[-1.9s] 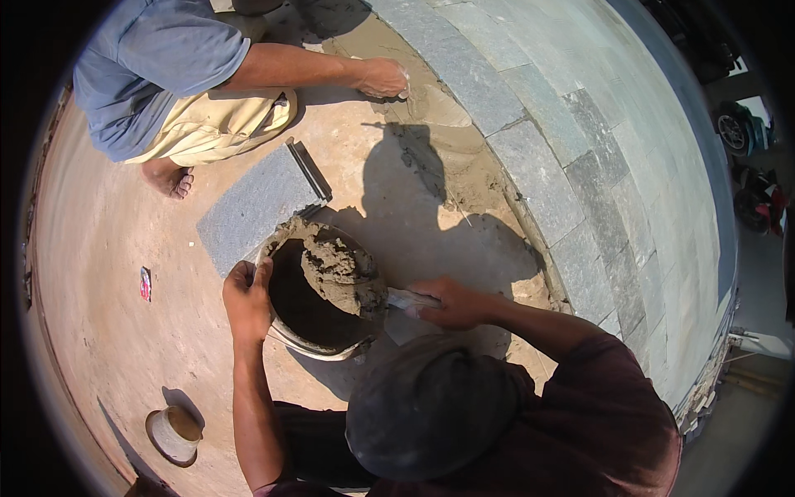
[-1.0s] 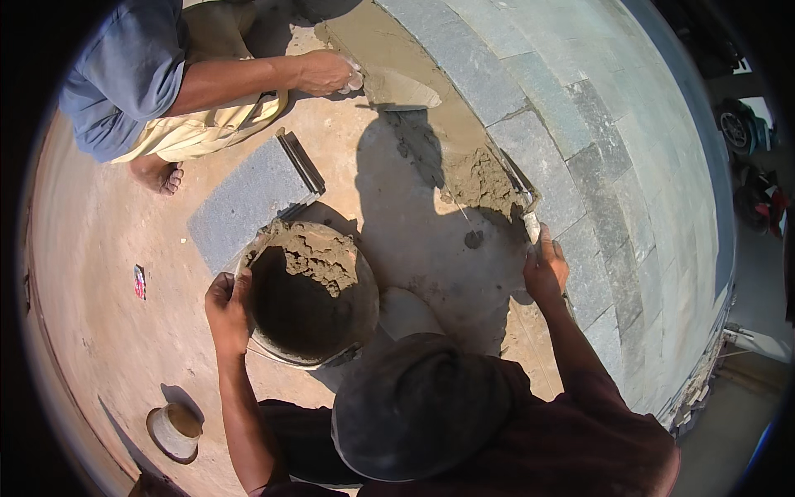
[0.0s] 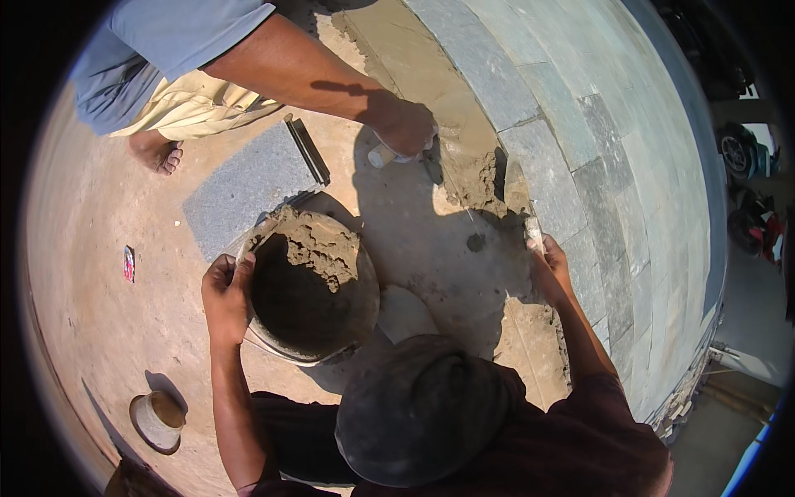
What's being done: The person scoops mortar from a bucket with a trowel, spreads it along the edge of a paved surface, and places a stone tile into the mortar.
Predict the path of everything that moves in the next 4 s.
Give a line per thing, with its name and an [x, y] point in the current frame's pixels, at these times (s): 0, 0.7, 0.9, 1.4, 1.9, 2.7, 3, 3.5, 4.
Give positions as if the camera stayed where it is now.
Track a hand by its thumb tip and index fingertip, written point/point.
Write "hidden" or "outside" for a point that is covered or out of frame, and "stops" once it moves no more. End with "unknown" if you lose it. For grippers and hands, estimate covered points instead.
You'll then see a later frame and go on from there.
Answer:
round mortar bucket with wire handle: [309, 286] [307, 285] [310, 283] [307, 284] [296, 291] stops
steel mason's trowel: [520, 196] [512, 225] [515, 185] [527, 221] [519, 236] [343, 256] [329, 305] [332, 304] [514, 228]
left hand: [246, 254]/[238, 281] [247, 255]/[237, 283] [249, 256]/[249, 271] [248, 256]/[247, 273] [244, 256]/[238, 284] [264, 249]/[255, 273] [248, 268]/[244, 294] [241, 263]/[238, 289] [227, 269]/[222, 293]
right hand: [533, 240]/[528, 241] [531, 266]/[535, 266] [530, 232]/[534, 233] [544, 267]/[551, 270] [543, 286]/[546, 274] [386, 259]/[370, 237] [368, 315]/[369, 301] [388, 321]/[386, 310] [524, 284]/[534, 260]

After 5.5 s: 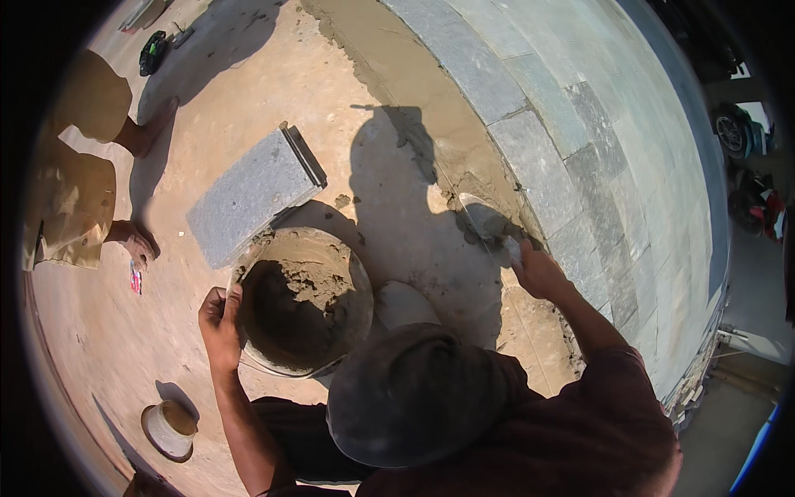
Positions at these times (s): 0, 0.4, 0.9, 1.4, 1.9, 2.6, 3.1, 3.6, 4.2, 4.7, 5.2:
round mortar bucket with wire handle: [303, 302] [304, 300] [302, 298] [309, 302] [302, 306] [302, 295] [319, 295] [375, 255] stops
steel mason's trowel: [491, 225] [507, 208] [509, 210] [332, 252] [344, 295] [327, 322] [401, 262] [536, 239] [534, 235] [380, 248] [398, 248]
left hand: [237, 286]/[232, 309] [238, 282]/[232, 307] [248, 274]/[250, 296] [273, 269]/[266, 286] [272, 271]/[265, 293] [250, 275]/[249, 299] [253, 279]/[253, 307] [304, 241]/[298, 272] [311, 224]/[311, 243] [348, 208]/[332, 225] [364, 204]/[345, 216]
right hand: [517, 261]/[526, 248] [528, 252]/[537, 245] [532, 261]/[539, 243] [372, 253]/[362, 236] [374, 299]/[386, 292] [368, 326]/[381, 320] [453, 291]/[446, 276] [537, 287]/[549, 268] [551, 293]/[559, 267] [425, 267]/[407, 246] [438, 261]/[416, 238]

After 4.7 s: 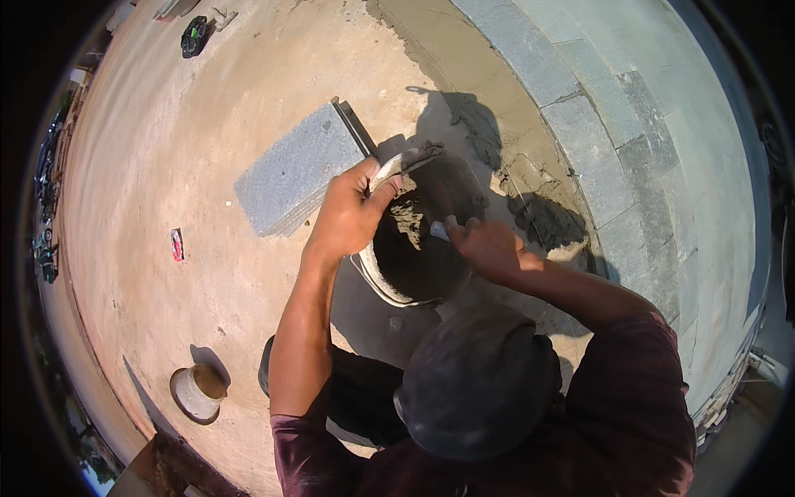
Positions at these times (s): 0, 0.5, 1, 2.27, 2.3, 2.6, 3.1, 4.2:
round mortar bucket with wire handle: [420, 226] [426, 228] [438, 232] [440, 217] [438, 215] [422, 214] [428, 177] [424, 177]
steel mason's trowel: [430, 227] [448, 228] [460, 235] [474, 238] [479, 234] [563, 250] [592, 253] [572, 269]
left hand: [400, 183]/[383, 199] [417, 180]/[396, 191] [421, 189]/[406, 201] [393, 160]/[380, 187] [389, 160]/[375, 187] [357, 162]/[346, 188] [382, 123]/[368, 144] [378, 109]/[366, 128]
right hand: [474, 250]/[457, 227] [487, 244]/[467, 220] [485, 246]/[484, 236] [511, 271]/[507, 282] [517, 271]/[511, 282] [572, 292]/[575, 275] [592, 300]/[606, 278] [583, 305]/[592, 304]

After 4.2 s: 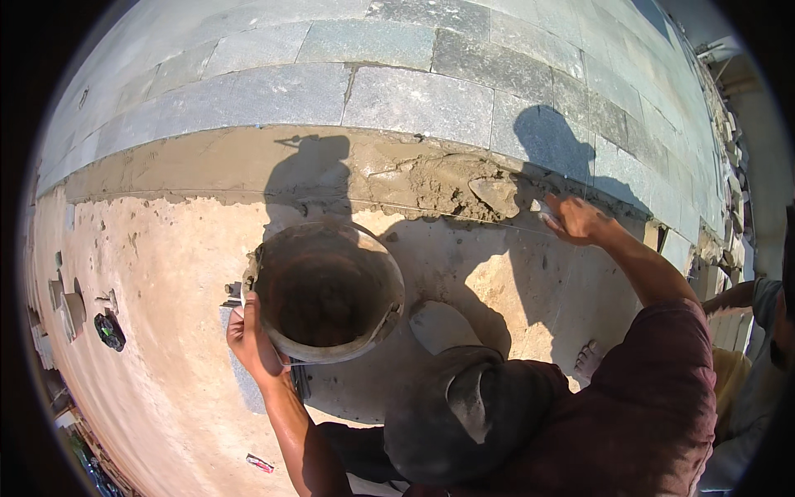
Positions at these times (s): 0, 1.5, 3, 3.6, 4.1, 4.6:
round mortar bucket with wire handle: [327, 292] [327, 292] [338, 310] [345, 314] [348, 319] [355, 314]
steel mason's trowel: [507, 198] [472, 222] [362, 286] [370, 288] [362, 281] [388, 297]
left hand: [248, 292]/[258, 313] [246, 296]/[257, 322] [284, 298]/[284, 321] [300, 315]/[301, 340] [307, 315]/[309, 331] [315, 302]/[315, 321]
right hand: [544, 215]/[552, 202] [512, 262]/[522, 247] [403, 283]/[370, 264] [404, 287]/[385, 273] [402, 279]/[385, 265] [412, 296]/[408, 290]

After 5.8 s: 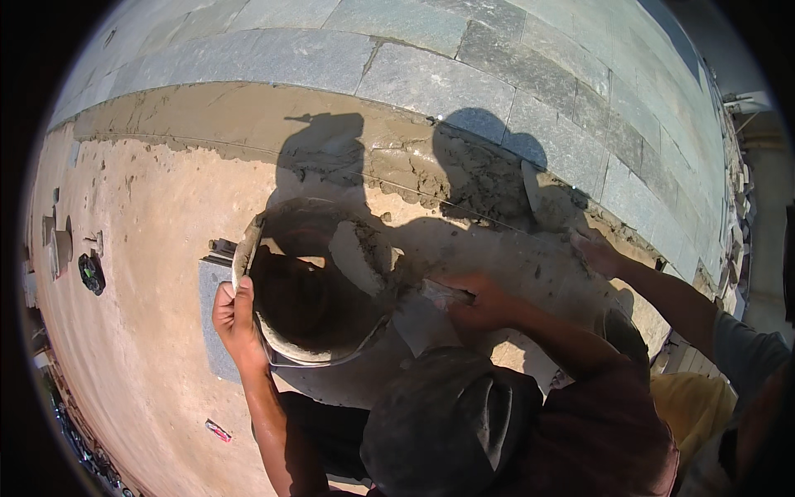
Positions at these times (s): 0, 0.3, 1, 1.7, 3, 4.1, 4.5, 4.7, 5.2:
steel mason's trowel: [376, 270] [475, 204] [535, 212] [411, 255] [353, 290] [500, 225] [497, 208] [483, 230] [495, 199]
left hand: [243, 278]/[241, 311] [237, 283]/[237, 316] [240, 277]/[239, 311] [260, 277]/[256, 303] [290, 269]/[280, 293] [249, 286]/[246, 313] [248, 289]/[246, 317] unknown
right hand: [444, 307]/[435, 281] [494, 270]/[497, 248] [536, 267]/[550, 240] [467, 275]/[452, 253] [390, 295]/[385, 296] [520, 267]/[495, 268] [513, 267]/[514, 260] [500, 288]/[509, 273] [517, 255]/[525, 241]

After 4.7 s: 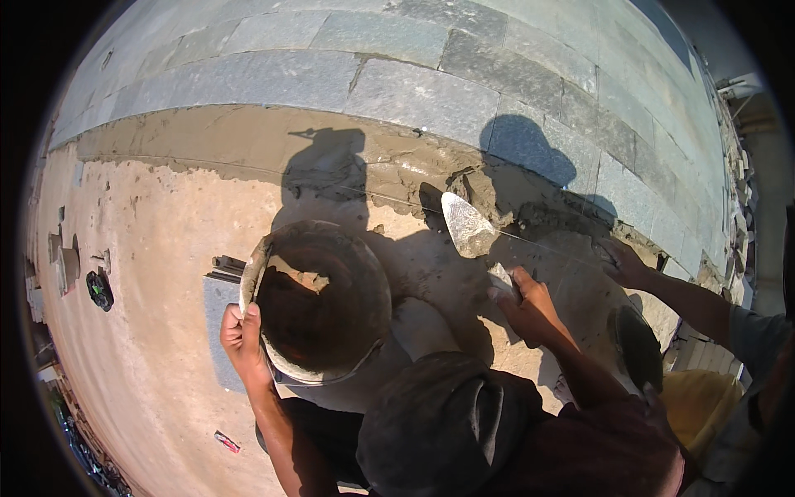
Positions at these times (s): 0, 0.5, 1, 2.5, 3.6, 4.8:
steel mason's trowel: [473, 236] [482, 204] [501, 208] [501, 210] [478, 189] [548, 238]
right hand: [493, 292]/[502, 277] [507, 258]/[515, 243] [538, 243]/[544, 226] [537, 228]/[553, 221] [514, 210]/[532, 212] [558, 282]/[567, 282]

